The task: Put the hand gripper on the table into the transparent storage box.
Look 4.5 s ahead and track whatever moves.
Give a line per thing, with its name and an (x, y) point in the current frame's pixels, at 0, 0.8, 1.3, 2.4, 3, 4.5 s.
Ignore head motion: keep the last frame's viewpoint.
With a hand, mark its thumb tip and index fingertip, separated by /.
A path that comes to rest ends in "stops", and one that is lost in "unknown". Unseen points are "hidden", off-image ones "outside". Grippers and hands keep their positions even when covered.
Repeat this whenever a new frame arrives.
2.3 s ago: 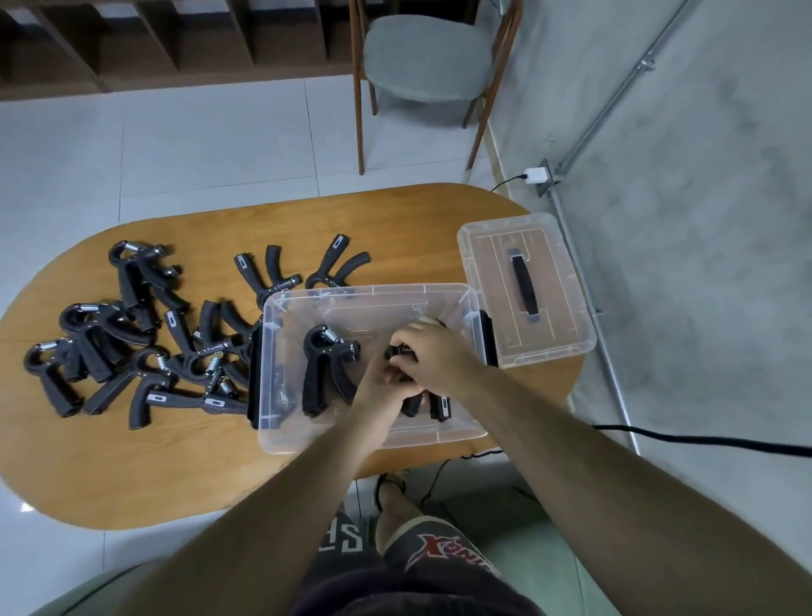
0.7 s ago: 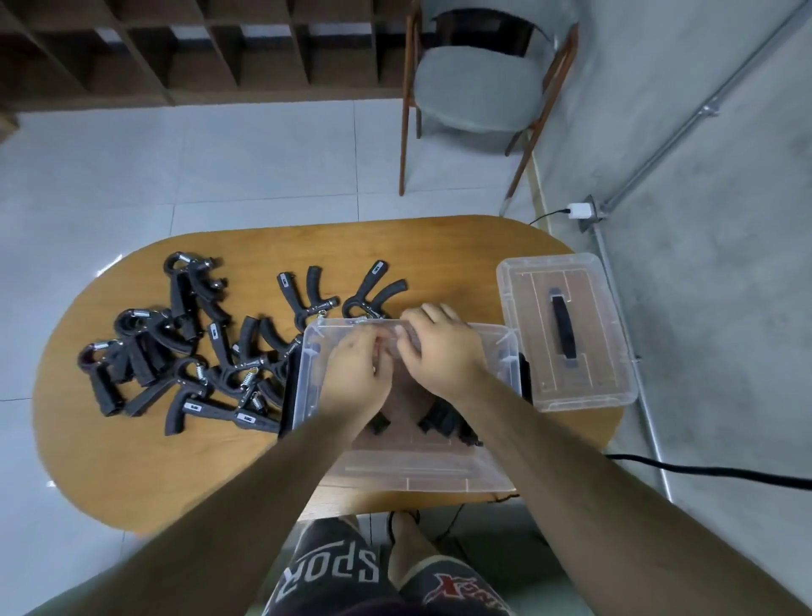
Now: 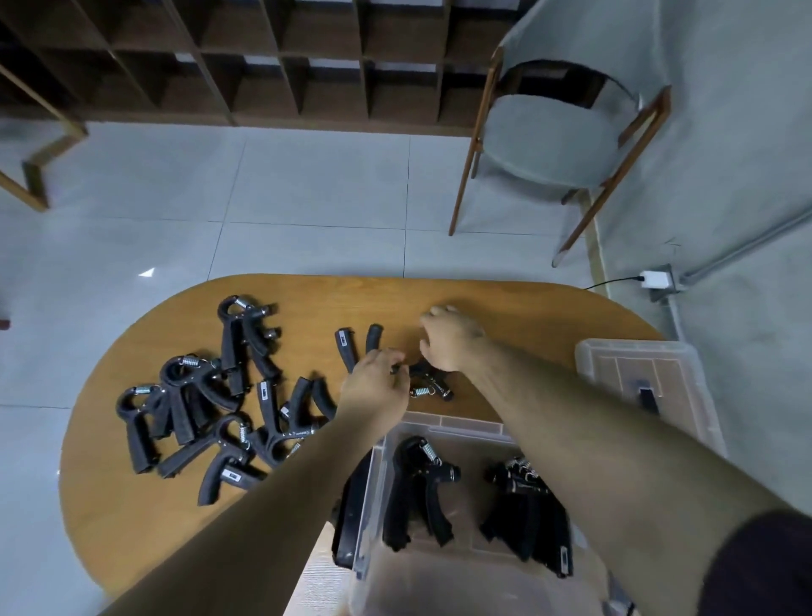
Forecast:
black hand gripper: (431, 368) (440, 335) (487, 416) (428, 481) (424, 478) (420, 491)
left hand: (403, 364)/(401, 351) (413, 348)/(405, 331) (447, 429)/(474, 412) (414, 559)/(401, 496) (422, 545)/(397, 487) (361, 359)/(357, 354)
right hand: (422, 339)/(424, 322) (445, 356)/(457, 322) (487, 466)/(507, 433) (449, 469)/(445, 468) (435, 457)/(440, 449) (368, 359)/(370, 361)

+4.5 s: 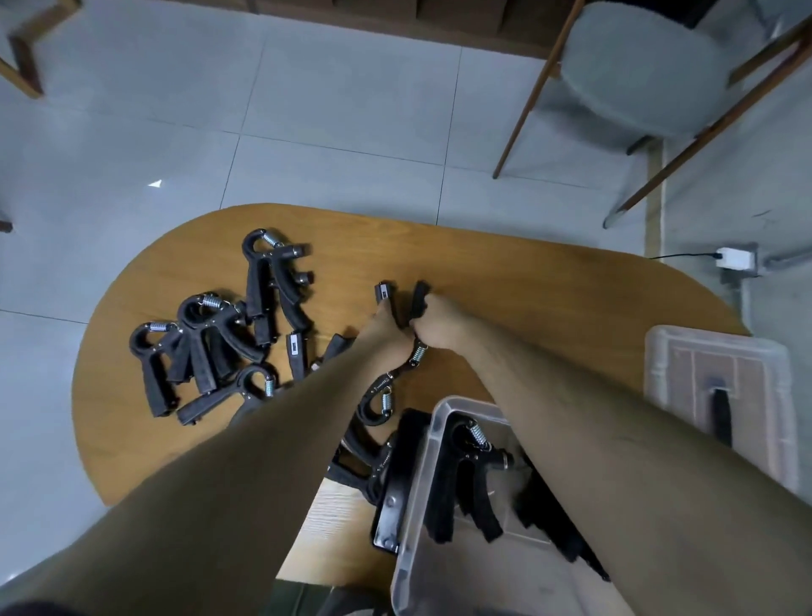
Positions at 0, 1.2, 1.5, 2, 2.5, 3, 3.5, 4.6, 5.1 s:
black hand gripper: (403, 324) (564, 385) (581, 457) (583, 529) (582, 508) (575, 513) (577, 511) (576, 524) (576, 524)
left hand: (407, 324)/(401, 315) (692, 502)/(583, 383) (659, 542)/(625, 474) (602, 567)/(596, 553) (589, 582)/(576, 523) (594, 579)/(578, 524) (589, 580)/(580, 524) (364, 403)/(347, 375) (322, 392)/(308, 357)
right hand: (415, 324)/(416, 326) (570, 529)/(605, 474) (682, 523)/(689, 467) (580, 542)/(575, 498) (586, 500)/(585, 476) (574, 497)/(572, 482) (586, 496)/(580, 484) (383, 389)/(382, 355) (350, 364)/(313, 349)

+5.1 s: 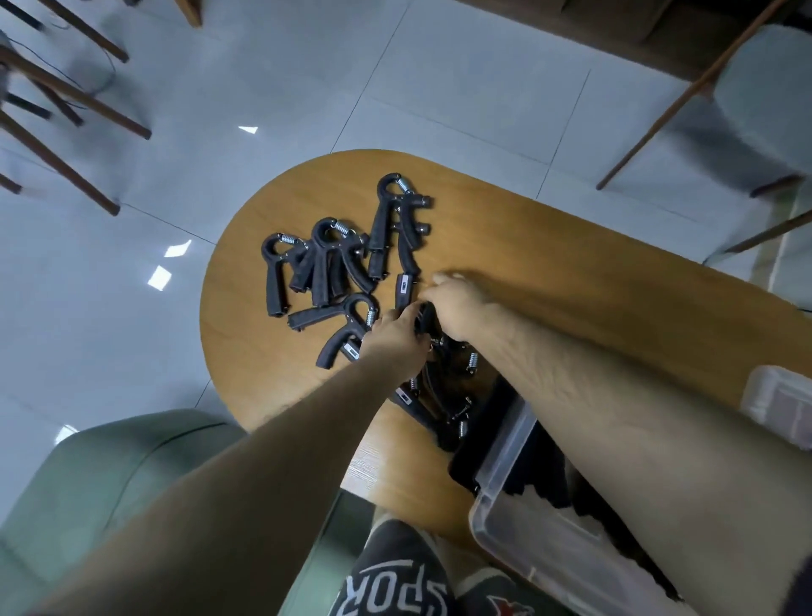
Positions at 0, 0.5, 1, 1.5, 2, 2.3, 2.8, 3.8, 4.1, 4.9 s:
black hand gripper: (414, 312) (437, 290) (612, 293) (636, 496) (569, 450) (554, 439) (544, 452) stops
black hand gripper: (452, 352) (452, 352) (452, 352) (452, 352) (452, 352) (452, 352) (452, 352) (448, 332) (453, 321) (611, 329)
left hand: (425, 331)/(416, 298) (453, 328)/(415, 275) (622, 370)/(568, 277) (606, 521)/(618, 464) (542, 502)/(540, 445) (529, 499)/(527, 433) (563, 464)/(555, 441) (444, 329)/(426, 313) (443, 321)/(422, 306) (541, 321)/(551, 318)
right hand: (453, 315)/(419, 294) (482, 289)/(474, 280) (673, 340)/(675, 313) (682, 574)/(657, 508) (600, 458)/(604, 449) (578, 436)/(580, 425) (606, 427)/(607, 423) (456, 331)/(462, 327) (467, 321)/(468, 311) (584, 330)/(587, 311)

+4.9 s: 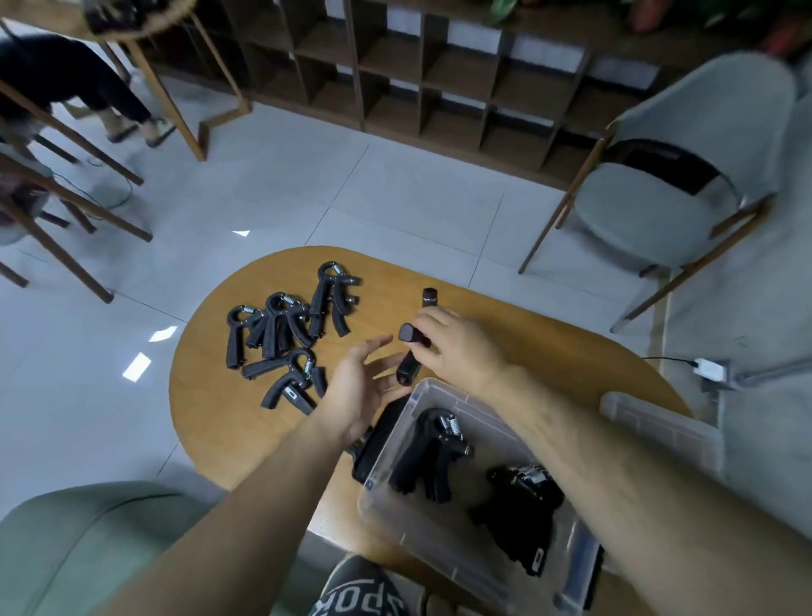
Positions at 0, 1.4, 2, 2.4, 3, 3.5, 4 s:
black hand gripper: (417, 338) (519, 513) (522, 515) (525, 519) (516, 528) stops
left hand: (383, 338)/(399, 340) (501, 535)/(505, 515) (506, 544)/(511, 507) (518, 537)/(517, 507) (418, 413)/(421, 403) (325, 413)/(321, 403) (334, 428)/(327, 414)
right hand: (412, 344)/(418, 333) (534, 504)/(532, 473) (549, 513)/(536, 473) (549, 501)/(540, 483) (441, 410)/(444, 404) (349, 402)/(357, 388) (350, 423)/(357, 419)

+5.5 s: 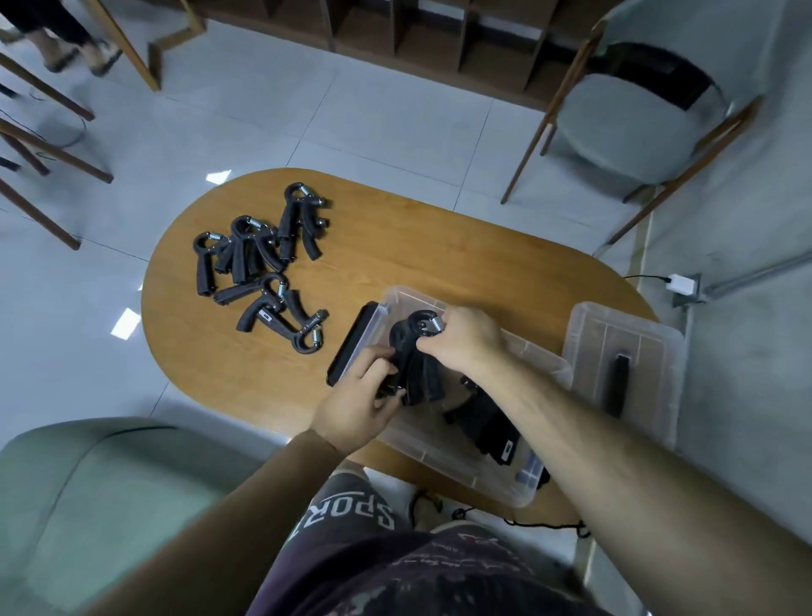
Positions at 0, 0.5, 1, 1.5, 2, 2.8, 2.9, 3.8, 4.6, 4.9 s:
black hand gripper: (416, 353) (410, 355) (406, 354) (391, 373) (391, 373) (391, 373) (391, 373) hidden hidden hidden
black hand gripper: (294, 323) (294, 323) (294, 323) (294, 323) (286, 323) (273, 284) (286, 273) (402, 357) stops
left hand: (402, 392)/(396, 375) (380, 386)/(393, 358) (375, 388)/(383, 363) (313, 311)/(308, 293) (271, 329)/(262, 316) (257, 273)/(247, 281) (273, 276)/(262, 271) (384, 382)/(385, 365) (375, 370)/(377, 349) (317, 304)/(317, 297)
right hand: (422, 343)/(446, 340) (414, 343)/(434, 331) (411, 325)/(421, 322) (319, 287)/(327, 272) (291, 319)/(296, 298) (283, 279)/(294, 276) (287, 278)/(299, 267) (409, 343)/(425, 340) (401, 315)/(412, 310) (330, 287)/(337, 287)

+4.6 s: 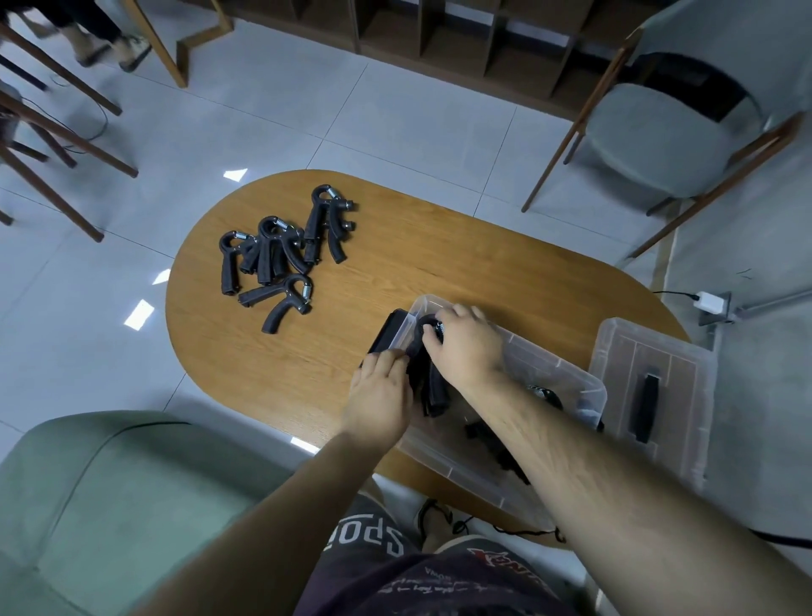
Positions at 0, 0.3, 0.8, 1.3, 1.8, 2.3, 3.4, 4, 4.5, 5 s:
black hand gripper: (280, 298) (280, 298) (280, 293) (297, 313) (387, 280) (511, 403) (515, 426) (509, 444) (509, 444) hidden
left hand: (404, 380)/(405, 358) (348, 311)/(347, 303) (285, 310)/(280, 290) (291, 323)/(292, 314) (377, 299)/(383, 287) (490, 405)/(495, 399) (517, 439)/(520, 424) (439, 313)/(436, 301) (344, 273)/(342, 258) (341, 243)/(334, 227)
right hand: (432, 325)/(442, 320) (362, 293)/(368, 293) (297, 292)/(301, 282) (328, 290)/(330, 277) (395, 286)/(391, 230) (497, 381)/(500, 356) (521, 404)/(522, 394) (452, 306)/(449, 303) (346, 246)/(345, 235) (359, 232)/(355, 216)

